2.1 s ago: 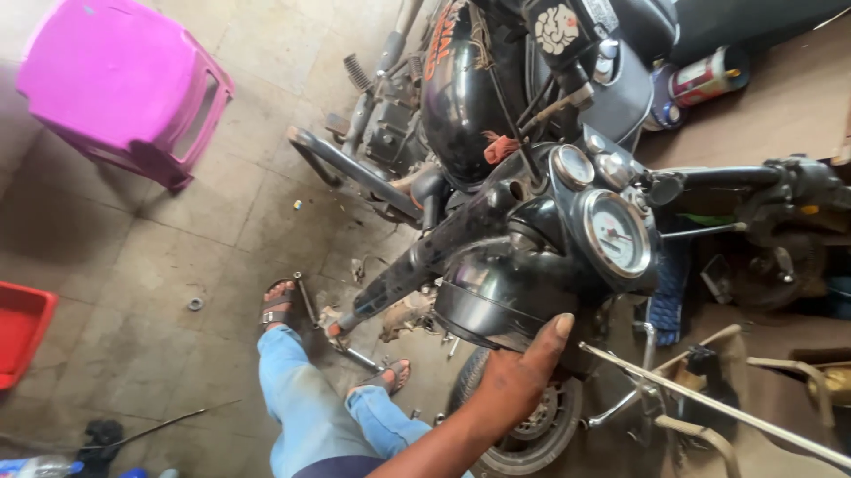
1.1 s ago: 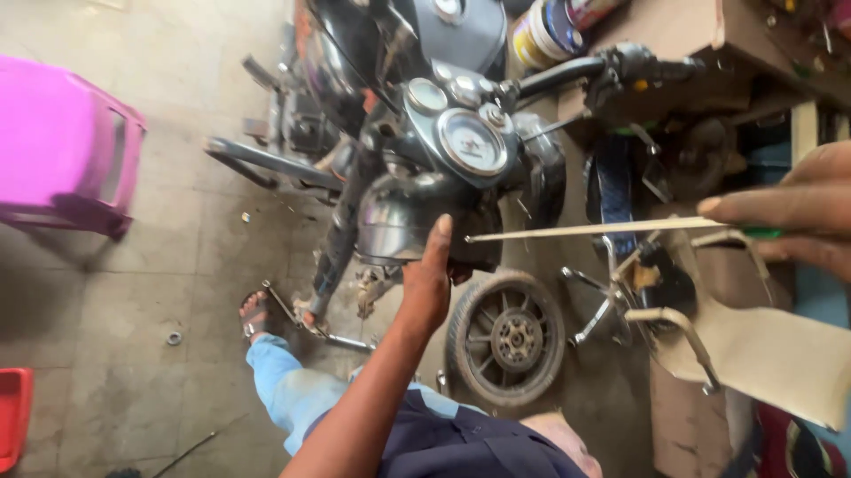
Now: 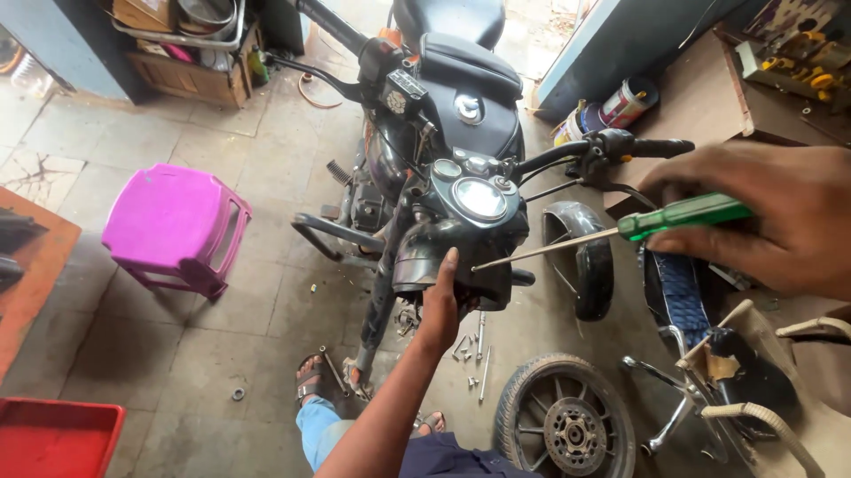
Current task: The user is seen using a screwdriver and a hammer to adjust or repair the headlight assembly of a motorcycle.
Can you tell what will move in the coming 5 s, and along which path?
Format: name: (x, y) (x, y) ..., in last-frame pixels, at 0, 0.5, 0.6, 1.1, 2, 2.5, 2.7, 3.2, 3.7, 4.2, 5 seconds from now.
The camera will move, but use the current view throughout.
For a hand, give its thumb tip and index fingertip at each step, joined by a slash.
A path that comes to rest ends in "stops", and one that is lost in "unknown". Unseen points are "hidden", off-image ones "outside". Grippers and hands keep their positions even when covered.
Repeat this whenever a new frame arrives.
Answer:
long green-handled screwdriver: (612, 232) (594, 214) (594, 206) (580, 190) (582, 205) (583, 191) (583, 190) (589, 185) (613, 196) (512, 267) (487, 257)
small brass bracket: hidden hidden hidden hidden hidden hidden hidden hidden (456, 333) (452, 326) (440, 306)
left hand: (453, 253)/(474, 274) (445, 254)/(470, 267) (447, 252)/(475, 273) (449, 247)/(482, 266) (449, 251)/(483, 248) (430, 275)/(465, 255) (436, 286)/(460, 267) (437, 304)/(449, 297) (444, 332)/(464, 317) (446, 322)/(462, 325) (435, 310)/(440, 300)
right hand: (665, 246)/(646, 190) (638, 221)/(629, 191) (626, 196)/(632, 166) (705, 37)/(627, 111) (691, 94)/(665, 163) (697, 80)/(661, 159) (698, 82)/(658, 160) (702, 94)/(641, 153) (713, 110)/(660, 157) (495, 268)/(499, 256) (478, 268)/(493, 264)

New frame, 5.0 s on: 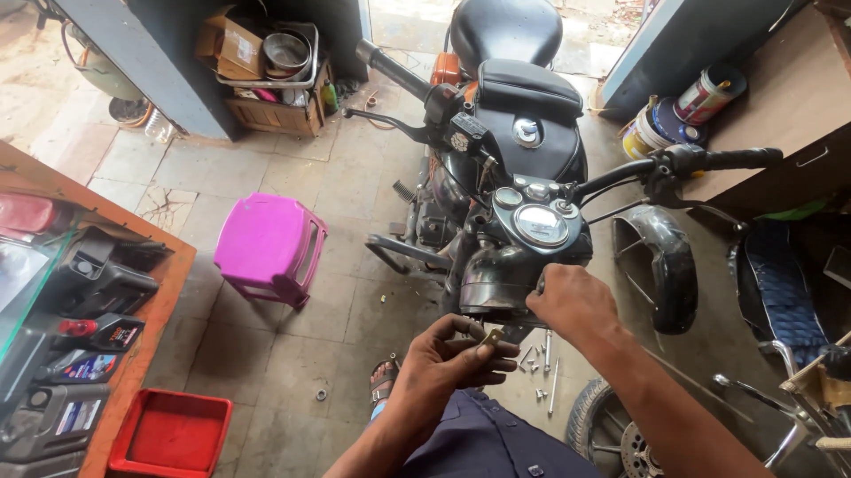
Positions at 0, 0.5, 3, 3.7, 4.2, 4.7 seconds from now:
long green-handled screwdriver: (541, 284) (642, 305) hidden (636, 336) (634, 348) (633, 354)
small brass bracket: (491, 341) (475, 345) (521, 270) (558, 289) (567, 294) (570, 298)
left hand: (486, 345)/(491, 334) (468, 345)/(470, 349) unknown
right hand: (532, 296)/(547, 290) (535, 301)/(550, 289) (545, 282)/(544, 261) (571, 319)/(574, 297) (579, 317)/(586, 297) (585, 320)/(591, 294)

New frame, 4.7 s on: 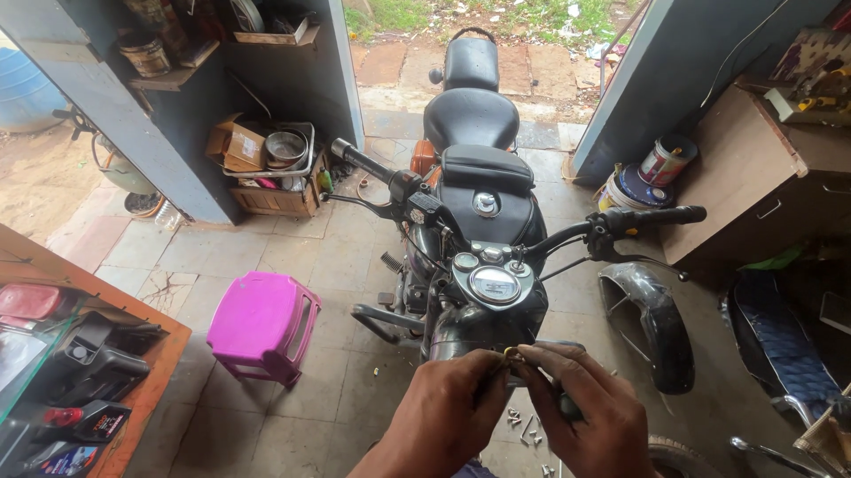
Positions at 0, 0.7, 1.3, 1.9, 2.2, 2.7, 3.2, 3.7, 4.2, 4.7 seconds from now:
long green-handled screwdriver: (569, 404) (570, 407) (573, 416) (583, 423) (577, 425) (592, 442) (637, 464) outside outside outside
small brass bracket: (511, 353) (516, 355) (531, 351) (572, 339) (599, 327) (647, 313) (729, 294) (694, 448) (749, 462) (749, 462)
small silver screw: (516, 358) (524, 367) (529, 379) (536, 386) (537, 384) (550, 387) hidden hidden hidden hidden
left hand: (504, 380)/(504, 371) (508, 388)/(510, 375) (512, 401)/(512, 384) (512, 403)/(514, 391) (516, 405)/(523, 384) (525, 414)/(532, 380) (546, 405)/(561, 364) (518, 458)/(505, 455) outside outside
right hand: (526, 374)/(528, 348) (526, 377)/(536, 368) (535, 388)/(542, 384) (533, 401)/(548, 378) (538, 394)/(547, 388) (549, 396)/(561, 392) (573, 431)/(574, 416) outside outside outside

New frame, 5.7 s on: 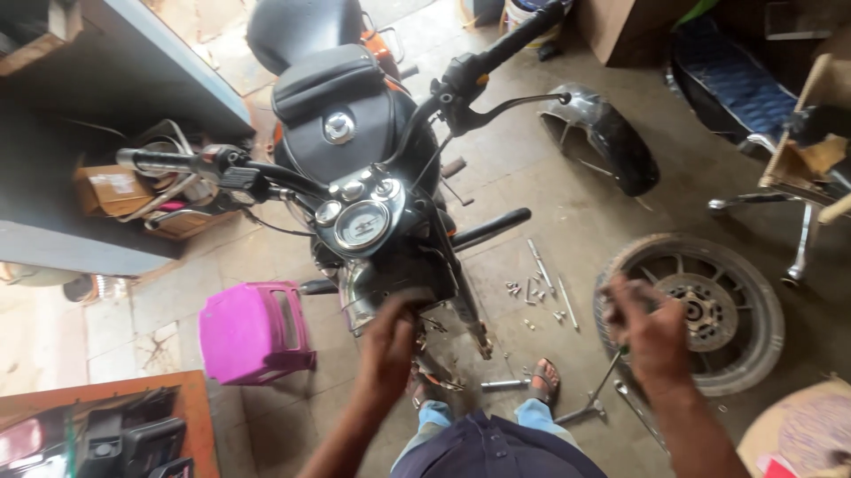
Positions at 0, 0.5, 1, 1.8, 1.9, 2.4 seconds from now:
long green-handled screwdriver: (621, 352) (593, 303) (536, 293) (495, 281) stops
left hand: (412, 325)/(433, 312) (433, 325)/(435, 268) (374, 314)/(407, 284) (329, 301)/(341, 280) (324, 303)/(334, 284) (314, 305)/(302, 295)
right hand: (601, 289)/(594, 298) (709, 254)/(663, 270) (635, 264)/(607, 278) (587, 247)/(563, 260) stops

